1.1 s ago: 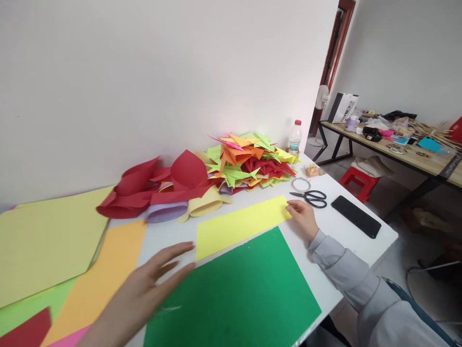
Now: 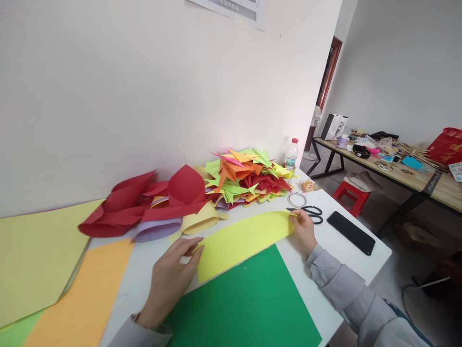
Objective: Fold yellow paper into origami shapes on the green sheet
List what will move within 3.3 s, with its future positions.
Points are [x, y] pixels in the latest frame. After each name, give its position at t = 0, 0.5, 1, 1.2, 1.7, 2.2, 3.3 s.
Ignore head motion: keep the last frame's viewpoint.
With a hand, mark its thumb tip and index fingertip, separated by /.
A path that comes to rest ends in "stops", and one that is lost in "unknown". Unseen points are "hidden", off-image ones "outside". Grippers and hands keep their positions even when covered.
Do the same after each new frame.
yellow paper sheet: [244, 241] [260, 256] [252, 262] [253, 262] [259, 260] [247, 252] [244, 256]
left hand: [203, 246]/[204, 241] [240, 298]/[255, 286] [243, 326]/[260, 300] [258, 333]/[271, 310] [255, 311]/[268, 290] [223, 288]/[244, 265] unknown
right hand: [290, 216]/[289, 216] [292, 217]/[297, 206] [275, 253]/[267, 259] [279, 268]/[273, 276] [278, 284]/[254, 278] [270, 273]/[250, 264] [268, 256]/[259, 254]

